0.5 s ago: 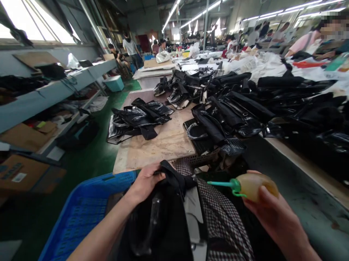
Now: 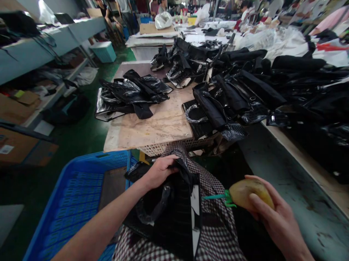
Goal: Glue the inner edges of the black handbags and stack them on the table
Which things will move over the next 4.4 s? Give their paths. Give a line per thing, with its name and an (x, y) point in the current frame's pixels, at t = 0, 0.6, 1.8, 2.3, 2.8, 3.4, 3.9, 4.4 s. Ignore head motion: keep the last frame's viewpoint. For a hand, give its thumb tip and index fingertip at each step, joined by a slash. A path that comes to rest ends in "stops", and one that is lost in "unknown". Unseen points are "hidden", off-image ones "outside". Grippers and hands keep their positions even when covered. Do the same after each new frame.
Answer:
amber glue bottle with green nozzle: (249, 195) (237, 179) (243, 197) (244, 195) (240, 190) (242, 204) (264, 194) (231, 190)
black glossy handbag: (166, 207) (166, 209) (169, 209) (169, 209) (168, 210) (168, 209) (151, 169) (147, 190)
left hand: (180, 169)/(184, 171) (178, 168)/(183, 170) (180, 169)/(185, 171) (181, 169)/(185, 171) (181, 170)/(185, 171) (180, 170)/(185, 171) (160, 169)/(173, 163) (154, 193)/(161, 188)
right hand: (248, 194)/(247, 178) (235, 180)/(238, 167) (241, 199)/(241, 183) (242, 197)/(243, 182) (239, 193)/(241, 178) (241, 205)/(239, 187) (266, 191)/(259, 180) (231, 190)/(231, 179)

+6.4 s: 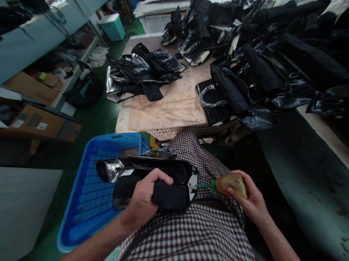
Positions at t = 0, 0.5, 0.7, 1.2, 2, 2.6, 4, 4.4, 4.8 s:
amber glue bottle with green nozzle: (230, 186) (232, 182) (232, 187) (233, 188) (230, 190) (230, 188) (230, 189) (229, 197) (231, 190)
black glossy handbag: (153, 181) (153, 182) (153, 182) (152, 189) (149, 189) stops
left hand: (162, 191)/(171, 189) (163, 191)/(171, 189) (164, 190)/(172, 189) (158, 202)/(162, 203) (159, 201)/(164, 204) (163, 207)/(166, 207) (160, 201)/(165, 202) (161, 204)/(165, 203) (159, 202)/(164, 200)
right hand: (229, 188)/(232, 174) (230, 185)/(237, 172) (230, 189)/(235, 176) (232, 188)/(237, 176) (229, 191)/(235, 178) (228, 185)/(231, 178) (229, 187)/(233, 179) (227, 193)/(229, 184) (229, 187)/(233, 180)

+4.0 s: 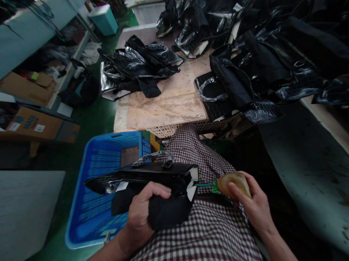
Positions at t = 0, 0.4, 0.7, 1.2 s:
amber glue bottle with green nozzle: (233, 185) (233, 192) (234, 185) (237, 191)
right hand: (232, 182)/(236, 174) (231, 190)/(231, 179) (232, 183)/(236, 175) (235, 188)/(237, 179)

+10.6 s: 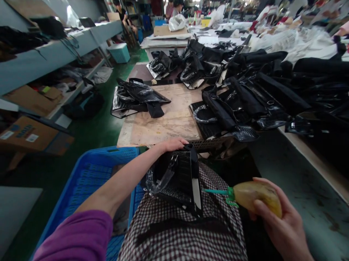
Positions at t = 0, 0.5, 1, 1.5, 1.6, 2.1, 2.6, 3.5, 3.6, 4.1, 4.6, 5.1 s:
amber glue bottle with green nozzle: (255, 197) (245, 185) (245, 194) (250, 195) (249, 200) (248, 209) (246, 190) (246, 199) (245, 203) (269, 203) (239, 186) (236, 182)
black glossy handbag: (174, 178) (175, 181) (175, 181) (176, 179) (175, 179) (176, 179) (176, 179) (176, 177) (176, 177) (168, 183) (161, 181) (162, 187)
left hand: (188, 152)/(189, 154) (190, 155)/(193, 156) (189, 154)/(192, 156) (189, 154)/(193, 156) (188, 154)/(193, 156) (189, 154)/(192, 156) (189, 154)/(192, 156) (189, 154)/(192, 156) (189, 154)/(191, 157) (168, 162)/(175, 168) (168, 167)/(176, 171) (168, 173)/(175, 177)
right hand: (254, 200)/(258, 181) (242, 190)/(248, 171) (242, 201)/(243, 177) (247, 200)/(251, 180) (246, 203)/(248, 183) (247, 209)/(246, 191) (241, 195)/(249, 176) (243, 204)/(246, 183) (242, 207)/(242, 185) (273, 200)/(265, 188) (239, 187)/(244, 177) (234, 183)/(240, 174)

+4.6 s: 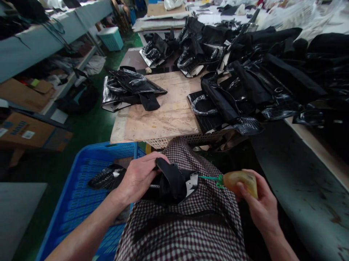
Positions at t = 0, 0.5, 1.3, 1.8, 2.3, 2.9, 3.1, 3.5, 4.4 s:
amber glue bottle with green nozzle: (239, 183) (236, 179) (231, 182) (234, 184) (232, 185) (230, 184) (232, 186) (229, 186) hidden
black glossy handbag: (154, 183) (155, 189) (155, 190) (155, 191) (155, 191) (154, 192) stops
left hand: (161, 167)/(170, 171) (162, 173)/(170, 176) (164, 178)/(171, 181) (163, 178)/(170, 181) (165, 180)/(172, 185) (164, 182)/(171, 186) (164, 181)/(172, 186) (164, 183)/(172, 187) (163, 185)/(171, 189)
right hand: (239, 185)/(244, 173) (234, 180)/(241, 169) (230, 180)/(232, 172) (233, 184)/(235, 176) (231, 183)/(234, 175) (229, 183)/(232, 175) (232, 183)/(234, 176) (229, 185)/(233, 177) unknown

